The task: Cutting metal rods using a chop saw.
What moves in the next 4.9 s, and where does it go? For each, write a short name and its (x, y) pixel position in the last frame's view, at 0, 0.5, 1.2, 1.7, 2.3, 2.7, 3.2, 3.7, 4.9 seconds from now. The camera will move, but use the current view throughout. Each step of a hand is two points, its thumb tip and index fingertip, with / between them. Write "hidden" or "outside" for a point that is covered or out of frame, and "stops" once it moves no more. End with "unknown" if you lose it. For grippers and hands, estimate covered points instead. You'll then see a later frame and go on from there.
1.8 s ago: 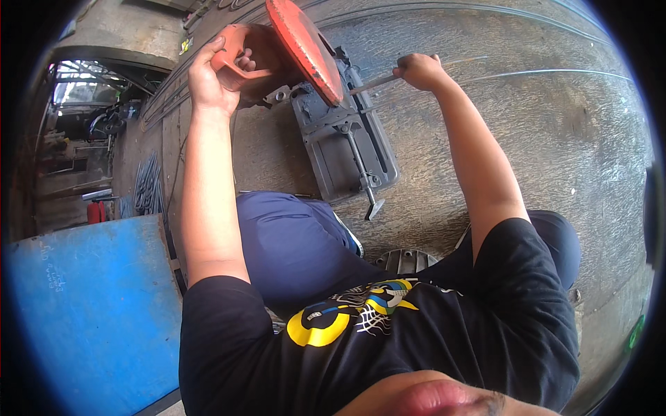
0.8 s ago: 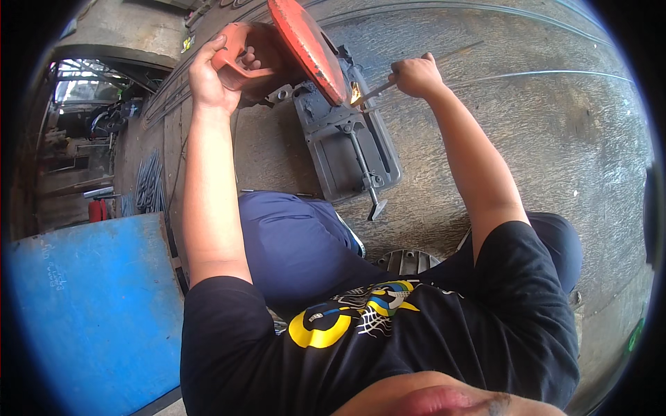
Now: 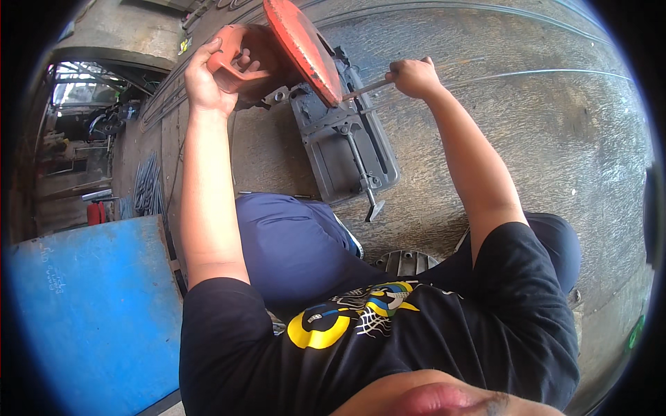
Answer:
short metal rod: (410, 75) (412, 78) (411, 78) (410, 78) (409, 78) (404, 72) (409, 74) (409, 77) (338, 112)
orange chop saw with gray base: (308, 89) (308, 90) (309, 90) (308, 90) (308, 91) (309, 89) (308, 90) (308, 90) (281, 122)
left hand: (215, 42)/(237, 36) (216, 42)/(235, 35) (214, 42)/(235, 38) (215, 42)/(235, 36) (216, 42)/(235, 37) (216, 43)/(236, 36) (215, 43)/(235, 37) (215, 43)/(234, 35) (318, 91)/(326, 77)
right hand: (389, 76)/(395, 77) (389, 79)/(396, 80) (389, 78)/(396, 80) (389, 79)/(396, 80) (388, 77)/(393, 80) (381, 69)/(383, 71) (387, 76)/(392, 76) (388, 78)/(395, 81) (363, 73)/(339, 119)

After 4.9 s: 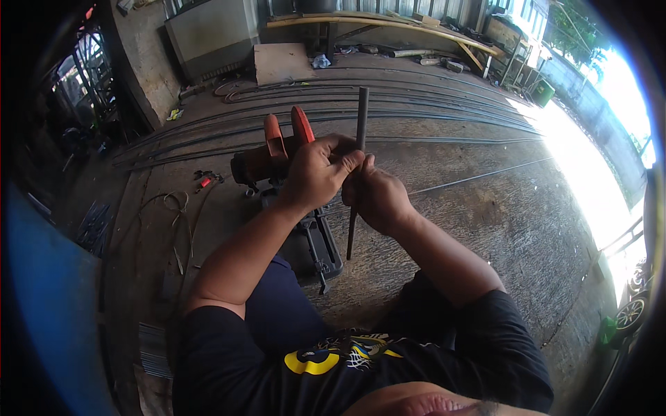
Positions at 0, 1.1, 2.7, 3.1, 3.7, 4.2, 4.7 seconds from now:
short metal rod: (357, 172) (363, 193) (345, 242) (352, 228) (344, 243) (348, 242) (349, 241)
left hand: (360, 156)/(359, 155) (293, 115)/(276, 102) (271, 119)/(272, 121) stops
right hand: (368, 159)/(351, 179) (365, 185)/(356, 193) (332, 223)/(333, 229) (336, 219)/(341, 223) (332, 220)/(333, 230) (332, 223)/(333, 229) (333, 217)/(336, 225)

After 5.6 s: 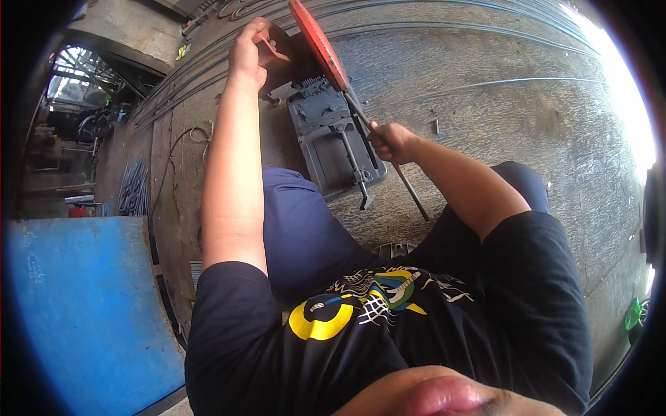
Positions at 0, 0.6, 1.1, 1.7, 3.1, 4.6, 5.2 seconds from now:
short metal rod: (387, 151) (391, 144) (381, 148) (404, 129) (385, 84) (417, 61) (400, 76)
orange chop saw with gray base: (314, 97) (315, 96) (314, 96) (314, 97) (306, 104) (316, 82) (316, 84)
left hand: (260, 24)/(264, 26) (259, 25)/(264, 25) (259, 25)/(265, 25) (259, 25)/(264, 26) (402, 58)/(386, 58) (246, 31)/(256, 32) (248, 30)/(257, 29)
right hand: (371, 124)/(374, 137) (369, 128)/(378, 131) (372, 127)/(369, 138) (385, 110)/(391, 122) (396, 80)/(383, 96) (392, 59)/(400, 65) (373, 80)/(383, 87)

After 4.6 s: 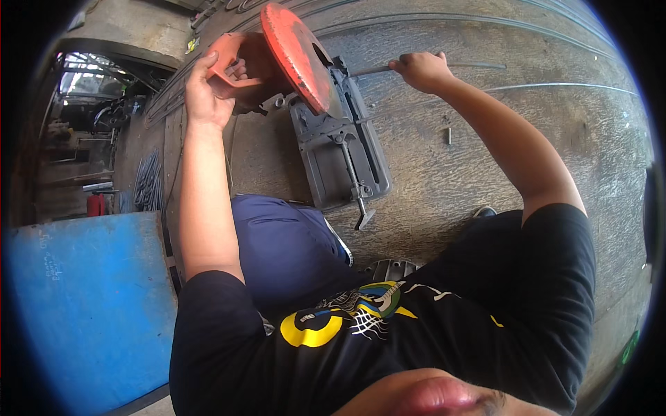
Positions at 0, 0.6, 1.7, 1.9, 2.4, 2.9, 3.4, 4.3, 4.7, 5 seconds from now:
short metal rod: (425, 66) (405, 83) (404, 86) (404, 85) (404, 85) (404, 85) (404, 85) (433, 86) (340, 151) (311, 173)
orange chop saw with gray base: (304, 97) (303, 99) (301, 100) (301, 99) (300, 99) (301, 99) (301, 99) (302, 109) (251, 156) (251, 156)
left hand: (212, 55)/(229, 49) (213, 55)/(228, 47) (214, 53)/(228, 48) (214, 53)/(229, 46) (213, 53)/(230, 45) (214, 53)/(230, 47) (213, 54)/(229, 47) (222, 43)/(212, 47) (277, 109)/(317, 81) (285, 146)/(301, 134)
right hand: (394, 63)/(405, 69) (372, 88)/(386, 94) stops

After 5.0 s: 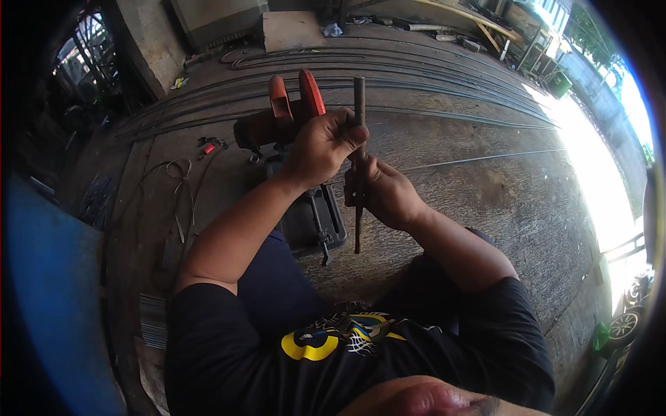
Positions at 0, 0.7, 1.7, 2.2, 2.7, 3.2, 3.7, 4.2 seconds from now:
short metal rod: (359, 163) (344, 152) (368, 128) (358, 131) (373, 192) (359, 210) stops
left hand: (368, 136)/(367, 138) (353, 114)/(342, 122) (377, 119)/(366, 118) (356, 111)/(357, 112) (280, 79)/(283, 86) stops
right hand: (369, 158)/(353, 175) (343, 183)/(346, 172) (356, 150)/(372, 151) (367, 136)/(356, 146) (369, 179)/(364, 190) (353, 197)/(352, 207) (350, 201)/(350, 209) (349, 204)/(357, 200)

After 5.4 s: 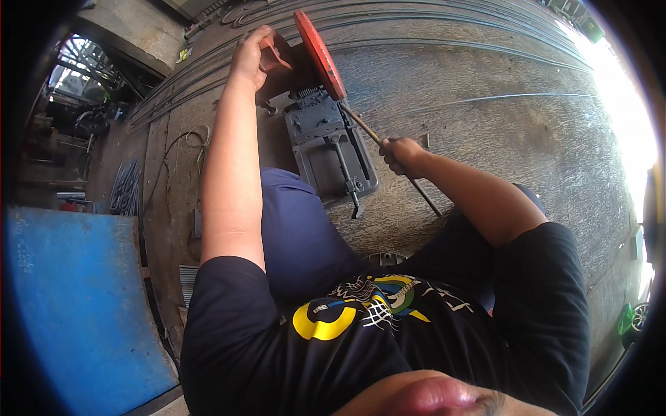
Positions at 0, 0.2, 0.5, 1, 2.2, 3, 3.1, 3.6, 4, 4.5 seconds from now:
short metal rod: (393, 157) (390, 157) (392, 161) (412, 159) (394, 83) (395, 92) stops
left hand: (266, 30)/(273, 31) (266, 29)/(273, 31) (267, 30)/(272, 34) (266, 30)/(271, 34) (250, 36)/(259, 39) (248, 36)/(258, 40) (249, 36)/(259, 39) (248, 36)/(257, 40) (249, 37)/(259, 40) (254, 35)/(262, 38)
right hand: (383, 141)/(381, 154) (379, 142)/(377, 155) (376, 147)/(377, 156) (398, 160)/(404, 163) (375, 85)/(388, 89) (376, 94)/(390, 100) stops

